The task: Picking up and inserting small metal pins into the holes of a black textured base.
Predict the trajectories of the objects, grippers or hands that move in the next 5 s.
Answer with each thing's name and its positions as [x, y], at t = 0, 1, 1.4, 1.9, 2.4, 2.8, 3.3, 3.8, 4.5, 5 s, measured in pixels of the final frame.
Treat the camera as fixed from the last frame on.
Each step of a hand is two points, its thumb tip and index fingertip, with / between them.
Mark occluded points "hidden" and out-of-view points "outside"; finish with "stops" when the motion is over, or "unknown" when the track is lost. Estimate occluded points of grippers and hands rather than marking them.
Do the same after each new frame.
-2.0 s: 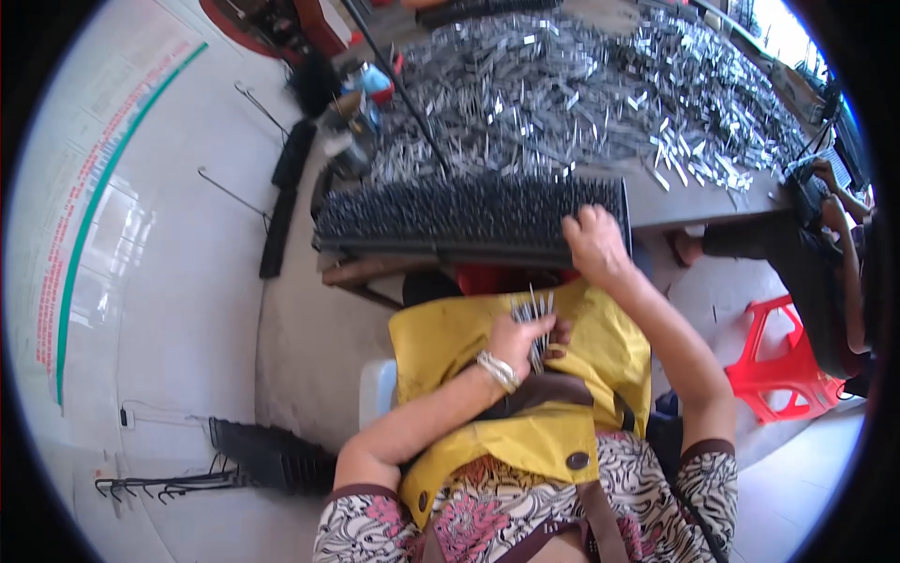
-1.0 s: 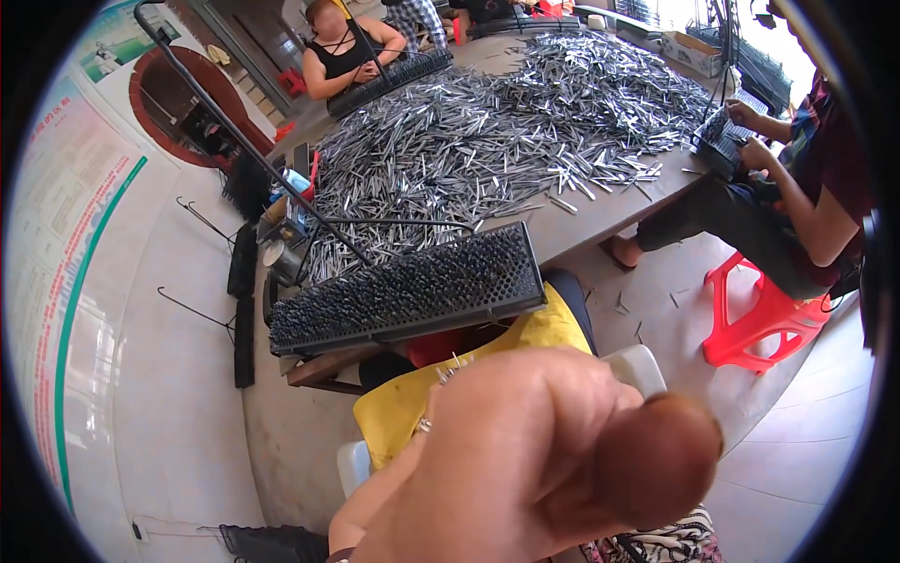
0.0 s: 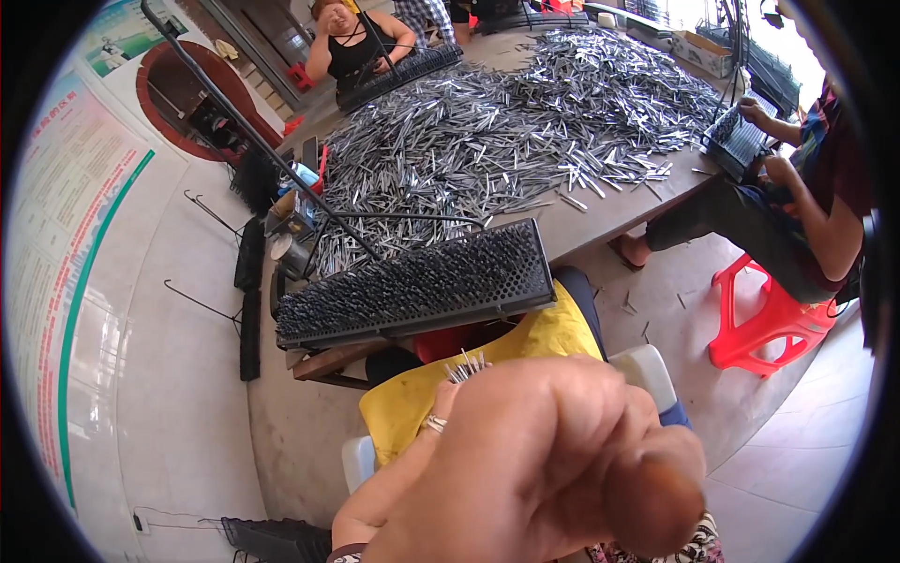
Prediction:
bundle of metal pins: [468, 370] [477, 383] [472, 381] [465, 384] [475, 402] [491, 408] [494, 408] [488, 357] stops
metal pin: hidden hidden hidden [495, 367] [520, 320] [530, 289] [541, 253] hidden hidden hidden
metal pin: hidden hidden hidden hidden hidden hidden hidden hidden [507, 348] [550, 265]
left hand: [483, 372]/[483, 366] [486, 369]/[492, 366] [491, 373]/[494, 368] [480, 368]/[486, 367] [488, 399]/[492, 385] [507, 409]/[511, 399] [506, 405]/[512, 401] [500, 348]/[506, 347] [510, 358]/[510, 358] [502, 357]/[508, 353]
right hand: [610, 373]/[434, 483] [484, 336]/[490, 318] [487, 355]/[490, 353] [497, 338]/[498, 341] [527, 291]/[529, 298] [554, 251]/[556, 258] [551, 237]/[550, 234] [531, 229]/[533, 223] [512, 334]/[512, 333] [561, 249]/[559, 244]

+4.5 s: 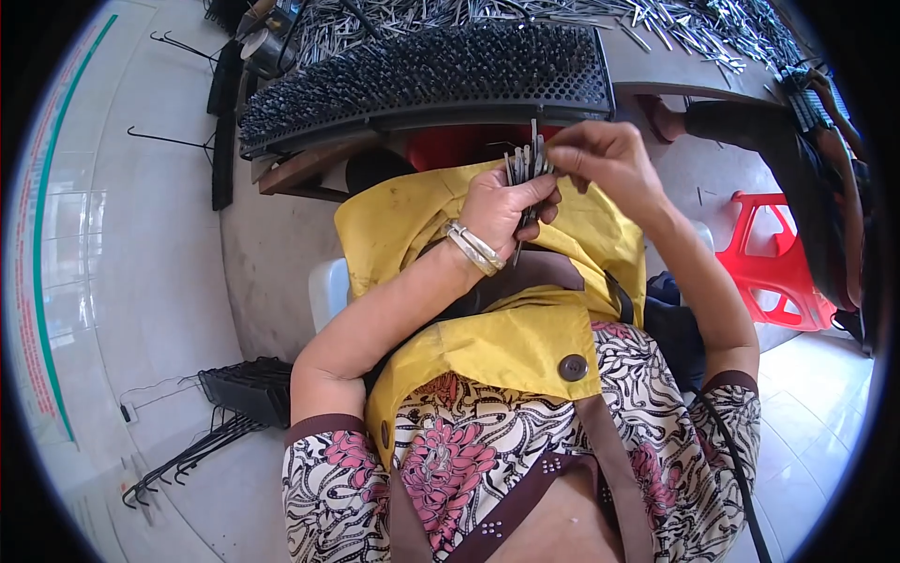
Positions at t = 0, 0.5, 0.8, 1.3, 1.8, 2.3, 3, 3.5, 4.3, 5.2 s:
bundle of metal pins: [527, 177] [520, 176] [523, 178] [522, 178] [524, 177] [513, 175] [516, 177] [516, 185] [538, 230] [521, 169]
metal pin: [548, 166] [618, 86] [606, 58] hidden hidden hidden hidden hidden hidden hidden
metal pin: hidden hidden hidden hidden [551, 171] [610, 71] [575, 58] hidden hidden hidden
left hand: [552, 180]/[549, 180] [538, 176]/[543, 174] [542, 183]/[546, 176] [546, 183]/[540, 182] [552, 180]/[549, 180] [536, 176]/[534, 177] [539, 179]/[532, 178] [542, 182]/[543, 183] [549, 241]/[555, 233] [544, 177]/[538, 175]
right hand: [560, 149]/[555, 149] [637, 73]/[633, 69] [619, 44]/[621, 37] [600, 55]/[601, 49] [560, 159]/[556, 158] [626, 64]/[625, 61] [576, 65]/[581, 54] [552, 167]/[554, 169] [610, 50]/[613, 46] [567, 130]/[566, 120]

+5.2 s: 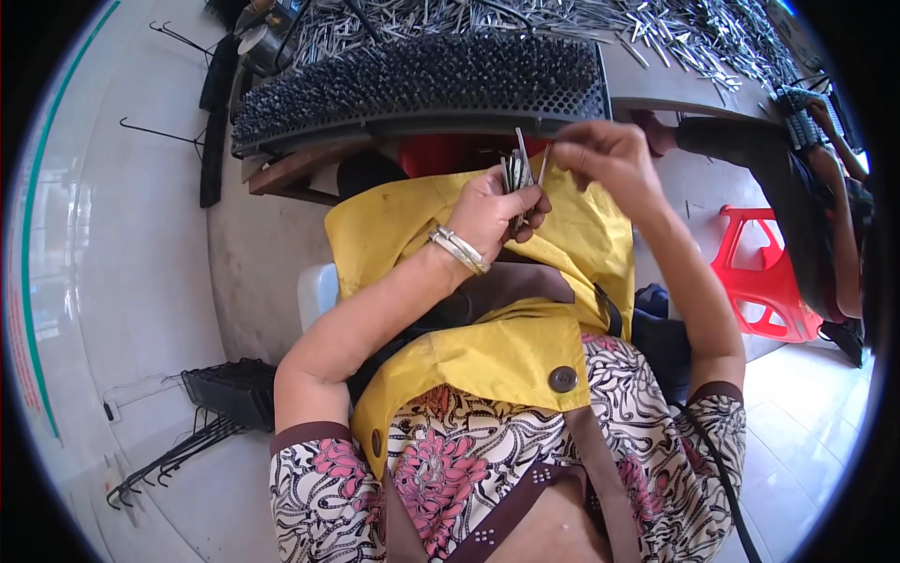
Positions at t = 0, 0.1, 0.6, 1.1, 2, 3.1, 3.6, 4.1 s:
bundle of metal pins: [516, 183] [525, 192] [516, 187] [516, 192] [513, 186] [481, 203] [524, 193] [531, 199]
metal pin: [544, 163] [548, 185] [606, 100] hidden hidden hidden hidden hidden
metal pin: hidden hidden hidden hidden hidden [596, 129] [594, 71] hidden
left hand: [538, 192]/[533, 190] [543, 199]/[542, 193] [535, 190]/[533, 189] [534, 197]/[528, 196] [534, 186]/[532, 186] [488, 199]/[495, 188] [537, 196]/[543, 191] [544, 207]/[549, 199]
right hand: [563, 146]/[563, 136] [556, 166]/[552, 163] [609, 85]/[607, 79] [569, 82]/[569, 73] [601, 122]/[599, 109] [616, 109]/[614, 105] [602, 65]/[603, 58] [582, 63]/[583, 53]

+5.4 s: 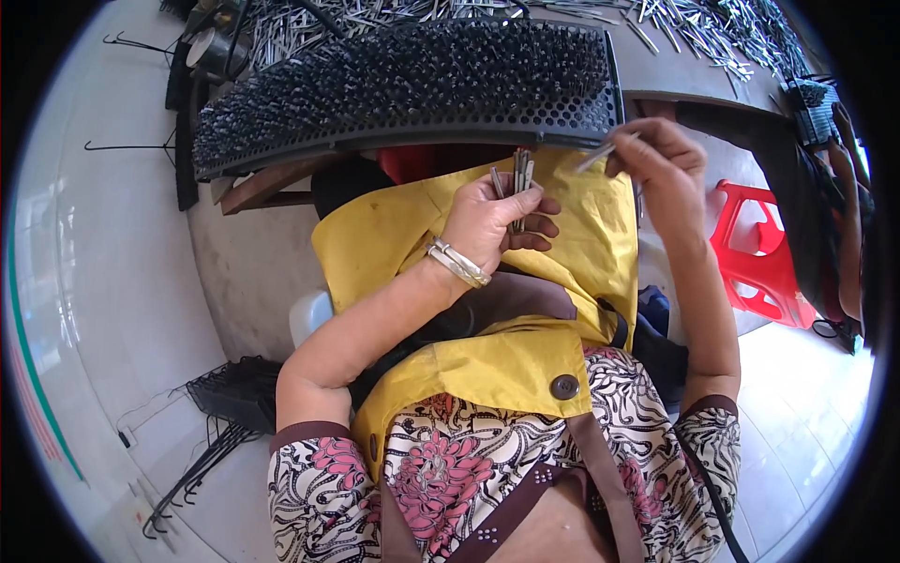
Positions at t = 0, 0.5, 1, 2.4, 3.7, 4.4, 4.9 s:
bundle of metal pins: [517, 186] [521, 199] [520, 203] [546, 217] [510, 187] stops
metal pin: [595, 156] [597, 98] hidden hidden hidden hidden hidden
metal pin: hidden hidden hidden hidden [582, 108] [565, 99] hidden
left hand: [537, 192]/[541, 194] [537, 208]/[542, 212] [536, 212]/[539, 215] [549, 215]/[567, 217] [524, 195]/[532, 196] stops
right hand: [616, 145]/[609, 144] [623, 93]/[617, 82] [590, 92]/[589, 83] [559, 193]/[559, 180] [611, 105]/[607, 91] [577, 105]/[578, 91] [593, 113]/[591, 96]

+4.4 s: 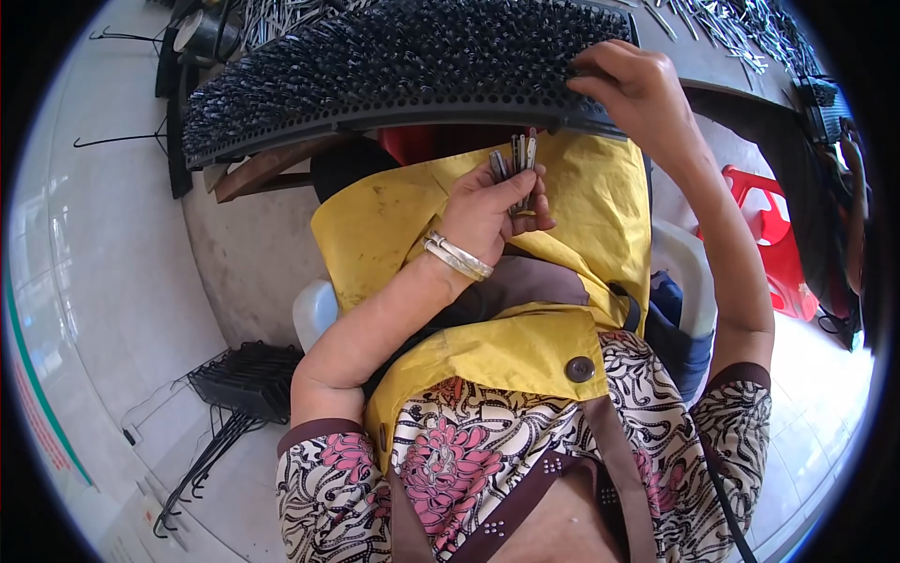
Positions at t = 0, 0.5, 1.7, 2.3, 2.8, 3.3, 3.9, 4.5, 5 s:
bundle of metal pins: [517, 166] [516, 165] [539, 175] [561, 161] [569, 166] [579, 165] [563, 160] [567, 166] [578, 172]
metal pin: hidden hidden [561, 156] [651, 71] hidden hidden hidden hidden hidden
metal pin: hidden hidden hidden hidden hidden [597, 149] [638, 71] hidden hidden
left hand: [529, 171]/[537, 172] [528, 172]/[534, 171] [548, 181]/[562, 182] [577, 168]/[584, 170] [587, 174]/[591, 177] [601, 169]/[605, 170] [577, 157]/[588, 159] [587, 164]/[589, 163] [606, 174]/[614, 178]
right hand: [586, 80]/[587, 66] [602, 88]/[600, 72] [567, 157]/[565, 145] [675, 76]/[681, 60] [629, 80]/[620, 60] [613, 137]/[612, 118] [663, 66]/[669, 57] [636, 71]/[633, 57] [616, 148]/[615, 131]

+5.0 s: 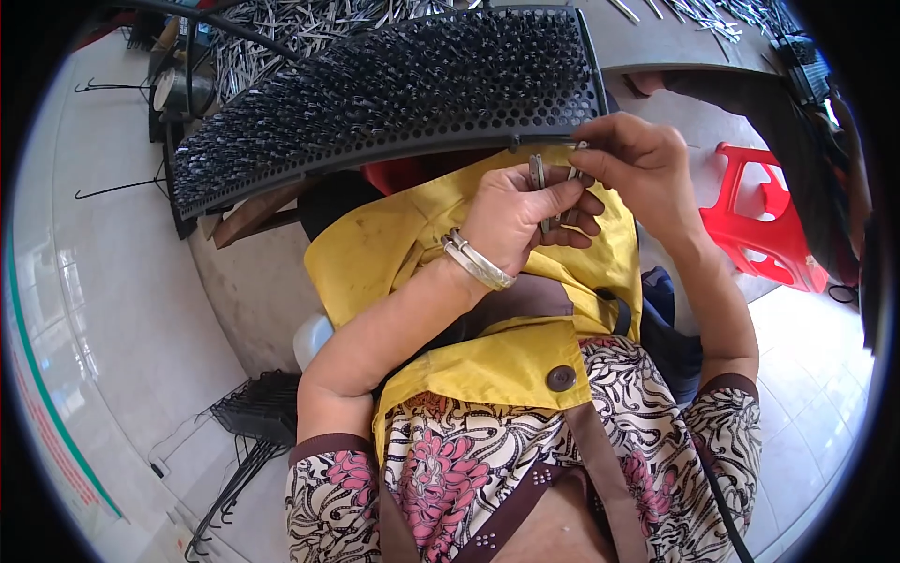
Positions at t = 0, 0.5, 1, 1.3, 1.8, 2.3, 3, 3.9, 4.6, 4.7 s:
bundle of metal pins: [546, 186] [517, 176] [516, 180] [529, 184] [521, 179] [529, 184] [564, 208] hidden hidden hidden
metal pin: [575, 163] [590, 82] hidden hidden hidden hidden hidden hidden hidden hidden
metal pin: hidden [530, 153] [528, 154] [544, 154] [592, 87] hidden hidden hidden hidden hidden
metal pin: hidden hidden hidden hidden hidden hidden [575, 216] [580, 80] hidden hidden
metal pin: hidden hidden hidden hidden hidden hidden hidden [539, 196] [614, 80] [603, 75]
left hand: [574, 183]/[585, 186] [534, 175]/[545, 179] [531, 175]/[545, 180] [546, 176]/[560, 182] [547, 180]/[559, 169] [541, 176]/[570, 172] [575, 192]/[615, 217] [548, 181]/[587, 192] [542, 178]/[568, 184] [504, 174]/[529, 179]
right hand: [581, 155]/[579, 137] [608, 64]/[620, 53] [570, 90]/[567, 76] [583, 115]/[580, 97] [607, 82]/[612, 72] [568, 102]/[556, 85] [593, 173]/[591, 159] [595, 84]/[590, 69] [628, 97]/[636, 86] [629, 75]/[641, 65]

